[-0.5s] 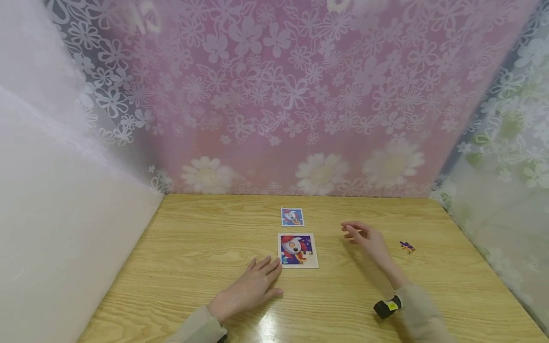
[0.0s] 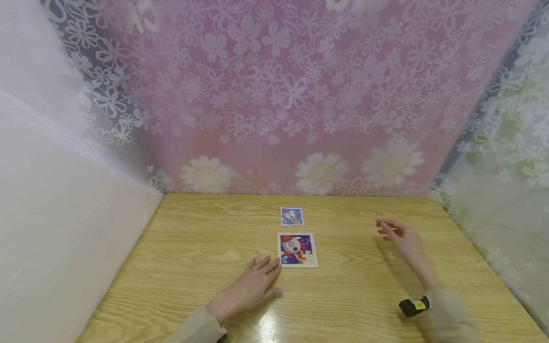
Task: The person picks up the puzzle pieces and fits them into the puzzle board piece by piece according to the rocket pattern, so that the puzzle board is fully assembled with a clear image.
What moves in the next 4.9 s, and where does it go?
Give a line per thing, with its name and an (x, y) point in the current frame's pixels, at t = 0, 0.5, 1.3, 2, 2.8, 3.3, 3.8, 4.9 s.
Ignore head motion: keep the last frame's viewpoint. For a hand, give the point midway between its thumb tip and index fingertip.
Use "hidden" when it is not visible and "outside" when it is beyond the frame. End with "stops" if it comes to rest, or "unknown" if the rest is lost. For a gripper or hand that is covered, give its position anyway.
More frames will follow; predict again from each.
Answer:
purple and orange jigsaw piece: (406, 246) (406, 246) (405, 245) (391, 232) (363, 234) (342, 234) (324, 239) (306, 256)
right hand: (384, 222) (407, 236) (410, 244) (396, 230) (367, 229) (347, 230) (330, 236) (313, 252)

